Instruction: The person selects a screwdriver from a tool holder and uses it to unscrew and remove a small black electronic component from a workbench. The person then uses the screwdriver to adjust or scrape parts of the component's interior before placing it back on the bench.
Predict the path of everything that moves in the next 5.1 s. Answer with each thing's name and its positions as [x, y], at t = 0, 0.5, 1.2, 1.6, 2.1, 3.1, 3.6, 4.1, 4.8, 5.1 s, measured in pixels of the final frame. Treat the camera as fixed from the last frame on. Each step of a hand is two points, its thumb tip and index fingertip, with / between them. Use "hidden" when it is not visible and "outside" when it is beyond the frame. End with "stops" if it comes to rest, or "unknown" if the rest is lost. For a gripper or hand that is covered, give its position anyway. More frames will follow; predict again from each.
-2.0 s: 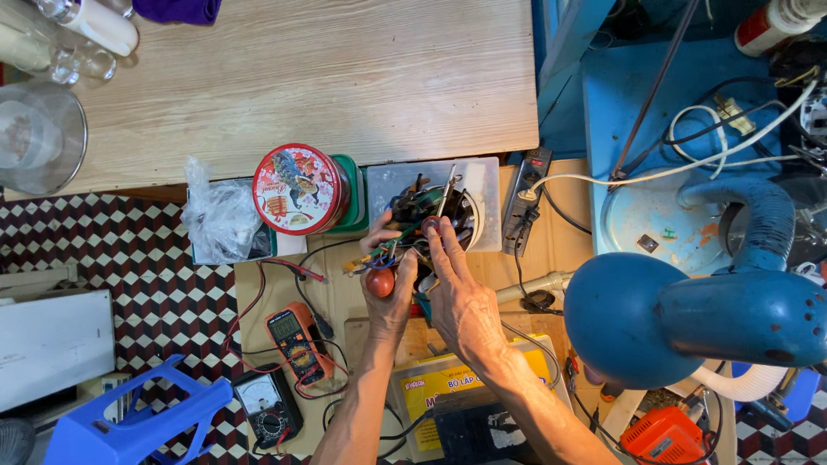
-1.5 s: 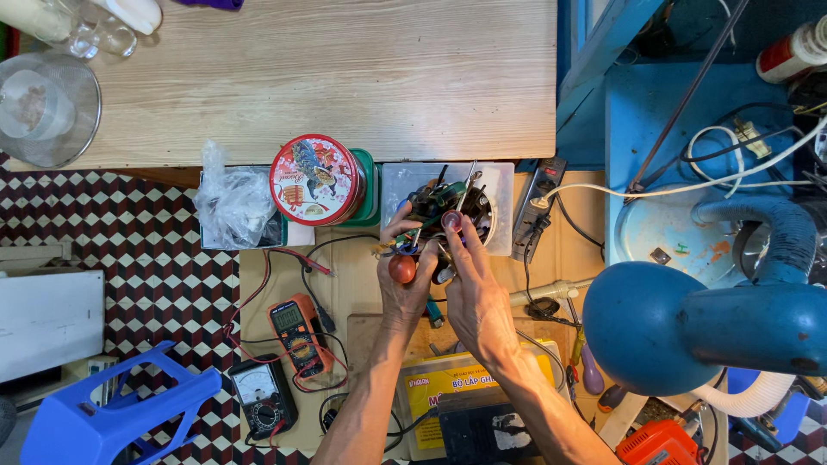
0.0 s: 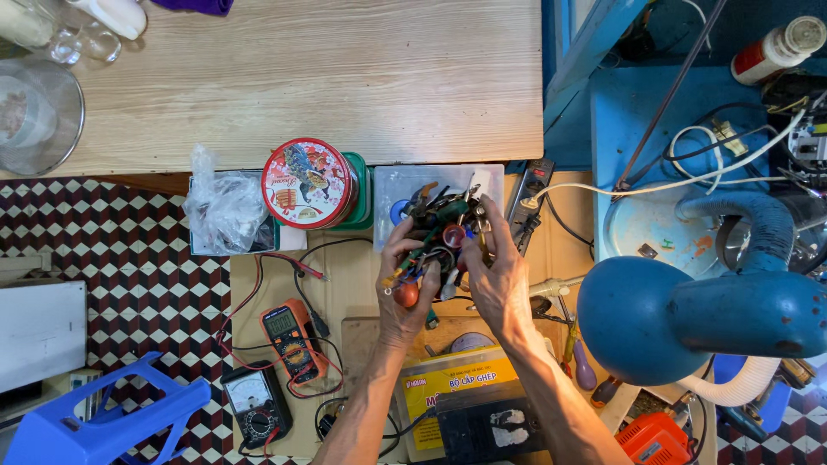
white tool holder cup full of tools: [446, 235] [444, 236] [455, 226] [450, 222] [454, 218] [486, 137] [481, 100] stops
thin amber-handled screwdriver: [485, 245] [472, 272] [482, 267] [472, 257] [498, 263] hidden hidden [567, 337] [575, 383] [569, 358]
black power adapter with cord: [494, 424] [494, 424] [494, 424] [494, 424] [494, 424] [494, 424] [494, 424] [494, 424] [530, 360] [529, 360]
left hand: [436, 266]/[419, 244] [439, 270]/[421, 245] [450, 249]/[429, 223] [446, 238]/[427, 215] [449, 234]/[426, 200] [495, 141]/[473, 115] [495, 132]/[462, 102] [470, 306]/[467, 284] [526, 374]/[489, 336] [537, 357]/[495, 319]
right hand: [469, 240]/[486, 198] [459, 269]/[455, 235] [467, 264]/[469, 229] [463, 262]/[469, 223] [485, 260]/[486, 254] [493, 160]/[485, 171] [474, 138]/[473, 133] [558, 359]/[552, 325] [589, 405]/[571, 387] [583, 372]/[562, 360]

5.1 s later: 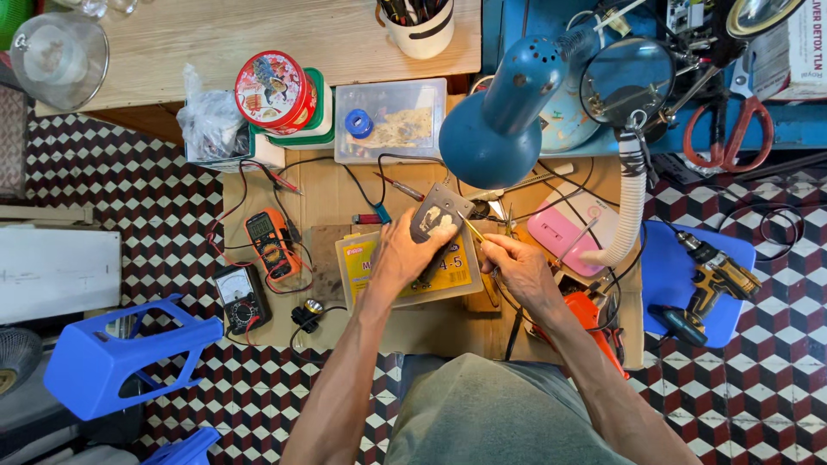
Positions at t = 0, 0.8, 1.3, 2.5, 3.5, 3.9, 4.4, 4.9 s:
thin amber-handled screwdriver: [479, 236] [492, 226] [481, 232] [456, 226] [442, 220] [441, 221] [448, 224] [452, 231]
black power adapter with cord: [433, 229] [423, 225] [422, 241] [415, 244] [415, 246] [415, 247] [416, 247] [412, 254]
left hand: [447, 233]/[422, 213] [438, 214]/[403, 199] [439, 232]/[402, 209] [432, 234]/[401, 216] [435, 235]/[401, 214] [436, 235]/[400, 213] [435, 238]/[399, 215] [433, 248]/[403, 213]
right hand: [488, 244]/[477, 242] [504, 230]/[482, 233] [496, 243]/[485, 234] [456, 228]/[458, 221] [452, 235]/[454, 225] [437, 226]/[457, 233] [450, 229]/[454, 229] [453, 238]/[445, 241]

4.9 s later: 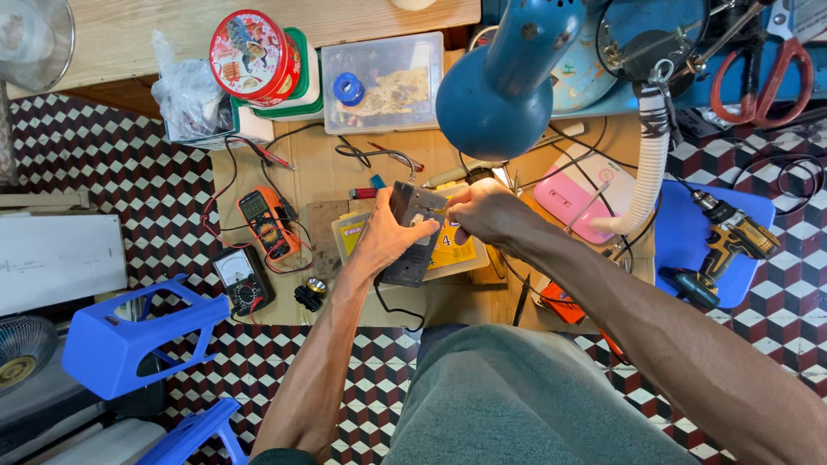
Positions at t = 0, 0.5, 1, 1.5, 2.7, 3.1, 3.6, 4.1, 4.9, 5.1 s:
thin amber-handled screwdriver: [452, 207] [439, 211] [475, 246] [479, 233] [454, 218] [438, 212] [428, 200] [415, 202] stops
black power adapter with cord: [411, 234] [410, 233] [426, 215] [415, 237] [423, 239] [423, 237] [421, 233] [421, 234] [411, 237] [411, 238]
plastic case with yellow label: [410, 240] [410, 240] [404, 221] [410, 229] [413, 222] stops
left hand: [433, 225]/[399, 189] [434, 227]/[403, 191] [442, 229]/[430, 182] [435, 225]/[395, 180] [442, 227]/[412, 197] [441, 227]/[412, 195] [438, 223]/[412, 194] [434, 221]/[411, 192] [427, 224]/[409, 197] [426, 225]/[409, 199]
right hand: [454, 214]/[445, 217] [445, 213]/[441, 212] [490, 249]/[496, 266] [479, 243]/[476, 223] [466, 229]/[465, 220] [442, 217]/[447, 216] [440, 208]/[445, 207] [435, 212]/[443, 214] [428, 209]/[439, 209] [427, 207]/[436, 205]

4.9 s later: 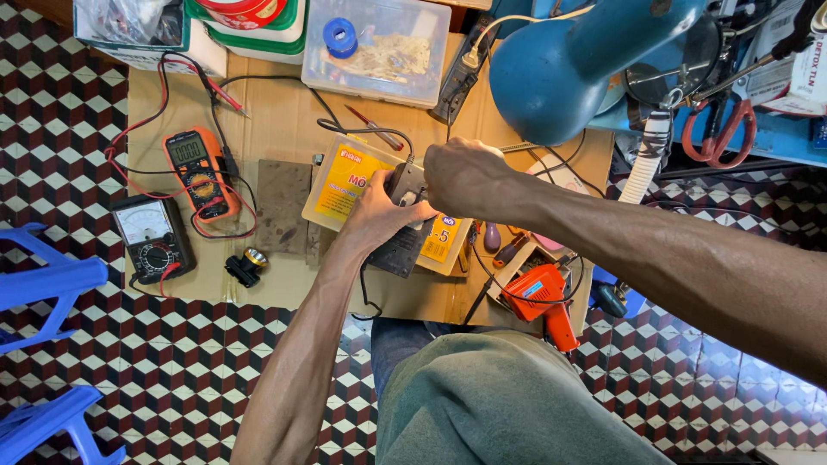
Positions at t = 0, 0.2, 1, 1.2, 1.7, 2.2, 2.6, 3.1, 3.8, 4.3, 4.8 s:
thin amber-handled screwdriver: [426, 185] [426, 185] [422, 185] [419, 186] [428, 187] [429, 189] [534, 238] [519, 204] hidden hidden [510, 216]
black power adapter with cord: [404, 221] [404, 223] [403, 224] [402, 222] [404, 218] [408, 219] [403, 218] [402, 225] [388, 224] [387, 235] [388, 220]
plastic case with yellow label: [388, 204] [388, 204] [388, 204] [388, 204] [388, 204] [388, 204] [401, 203] [413, 208] [409, 204] [384, 205] [384, 205]
yellow translucent-handled screwdriver: [506, 205] [506, 205] [506, 205] [506, 205] [506, 205] [506, 205] [506, 205] [506, 205] [504, 200] [562, 218] [551, 298]
left hand: [431, 210]/[402, 179] [431, 211]/[402, 181] [432, 213]/[399, 180] [428, 213]/[394, 179] [429, 209]/[394, 178] [435, 208]/[398, 170] [431, 205]/[415, 179] [433, 214]/[397, 172] [385, 194]/[347, 165] [388, 204]/[349, 169] [520, 235]/[523, 224]
right hand: [441, 195]/[449, 196] [443, 192]/[449, 192] [449, 212]/[448, 206] [452, 208]/[449, 201] [442, 193]/[439, 206] [453, 202]/[455, 207] [537, 244]/[530, 241] [525, 219]/[532, 208] [482, 208]/[488, 218] [528, 222]/[527, 230] [514, 279]/[499, 296]

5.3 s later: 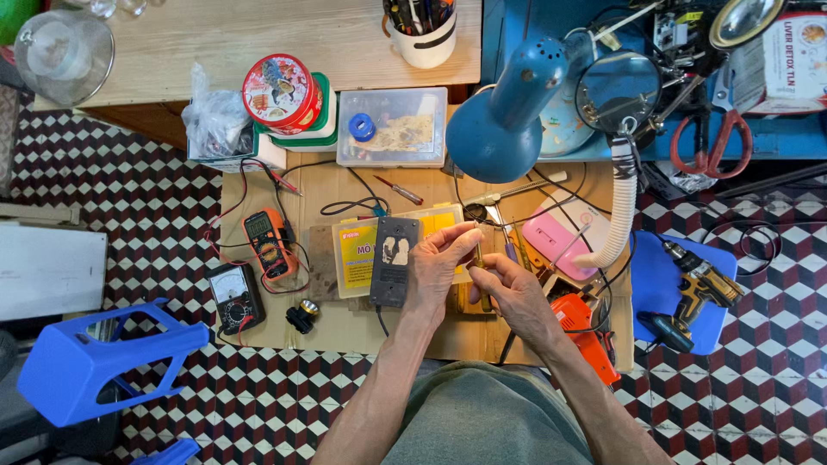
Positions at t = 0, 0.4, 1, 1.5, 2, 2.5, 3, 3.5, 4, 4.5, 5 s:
yellow translucent-handled screwdriver: [482, 280] [479, 274] [476, 264] [475, 262] [477, 261] [483, 256] [490, 262] [491, 260] [485, 260] [444, 248] [432, 241]
left hand: [473, 236]/[475, 227] [470, 233]/[471, 221] [468, 233]/[470, 221] [470, 231]/[472, 222] [466, 229]/[467, 219] [464, 228]/[469, 217] [465, 229]/[468, 213] [478, 231]/[478, 218] [465, 227]/[465, 217] [420, 267]/[383, 256] [423, 266]/[381, 249]
right hand: [478, 272]/[469, 274] [475, 268]/[469, 267] [475, 266]/[468, 262] [474, 266]/[468, 259] [472, 269]/[474, 258] [474, 270]/[490, 255] [476, 267]/[497, 257] [478, 267]/[500, 258] [469, 271]/[488, 252] [440, 257]/[445, 242] [424, 246]/[429, 240]

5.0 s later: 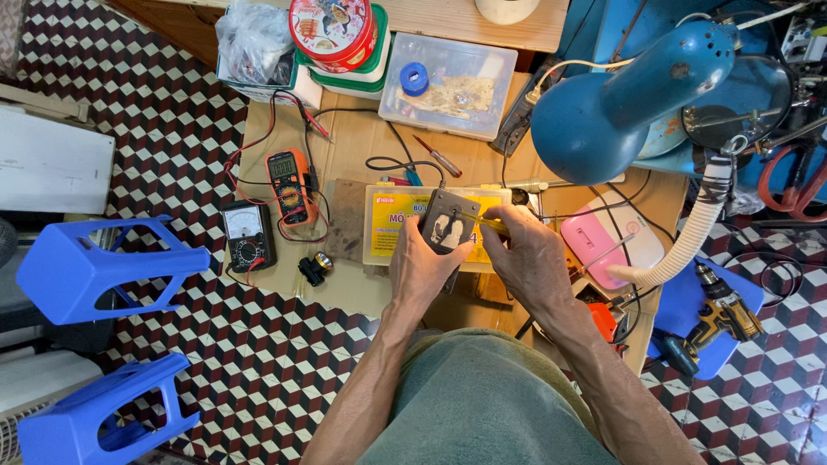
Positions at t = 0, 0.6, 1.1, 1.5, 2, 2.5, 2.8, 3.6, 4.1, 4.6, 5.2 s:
black power adapter with cord: [446, 232] [449, 237] [449, 240] [449, 242] [448, 240] [454, 249] [461, 242] stops
yellow translucent-handled screwdriver: [494, 225] [491, 223] [471, 220] [468, 220] [456, 218] [481, 223] [504, 226] [491, 215] [488, 216] stops
left hand: [471, 247]/[426, 218] [471, 251]/[426, 222] [474, 257]/[424, 217] [474, 259]/[421, 215] [471, 259]/[419, 215] [475, 264]/[431, 207] [482, 248]/[447, 195] [487, 244]/[467, 189] stops
right hand: [482, 228]/[487, 222] [481, 229]/[487, 219] [470, 224]/[478, 215] [474, 228]/[476, 216] [468, 225]/[468, 216] [483, 216]/[497, 235] [501, 224]/[501, 225] [492, 220]/[504, 218] [499, 224]/[501, 218] [496, 233]/[501, 226] [483, 227]/[486, 230]

